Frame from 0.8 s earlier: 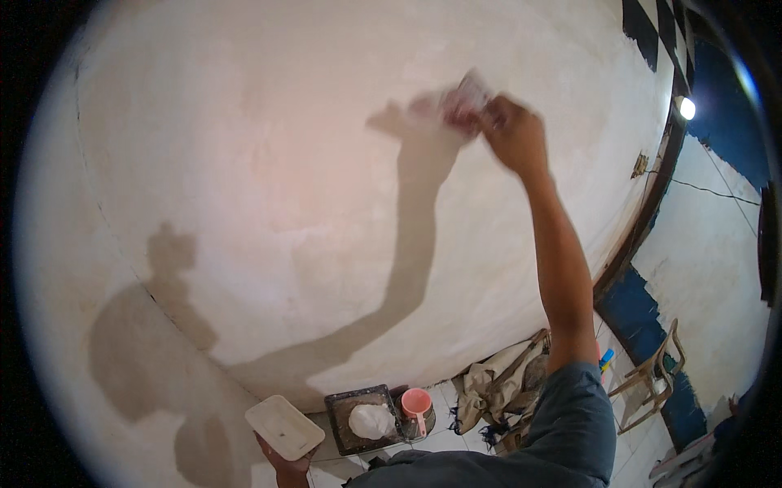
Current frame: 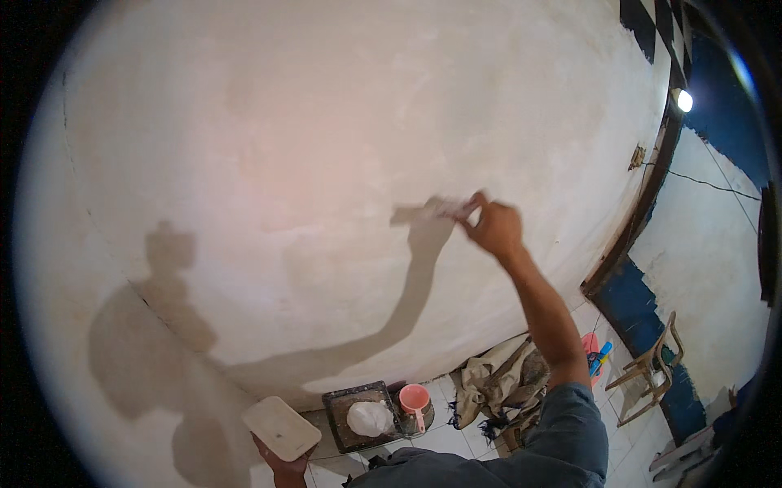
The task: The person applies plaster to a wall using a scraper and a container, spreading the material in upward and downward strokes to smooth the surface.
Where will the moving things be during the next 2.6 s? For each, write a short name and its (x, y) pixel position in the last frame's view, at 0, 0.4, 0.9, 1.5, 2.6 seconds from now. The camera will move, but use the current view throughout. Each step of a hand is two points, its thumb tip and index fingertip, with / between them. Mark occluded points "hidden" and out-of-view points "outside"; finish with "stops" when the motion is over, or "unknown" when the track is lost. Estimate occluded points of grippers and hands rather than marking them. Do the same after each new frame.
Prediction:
red plaster-stained scraper: (450, 210) (546, 76) (595, 83) (444, 349) (483, 131)
white rectangular plastic container: (282, 428) (287, 419) (295, 417) (333, 400) (329, 425)
left hand: (251, 430)/(269, 411) (256, 418)/(273, 399) (263, 418)/(278, 399) (293, 396)/(319, 379) (293, 431)/(312, 407)
right hand: (460, 208)/(476, 200) (547, 96)/(557, 109) (595, 96)/(595, 109) (467, 346)/(460, 342) (465, 157)/(469, 146)

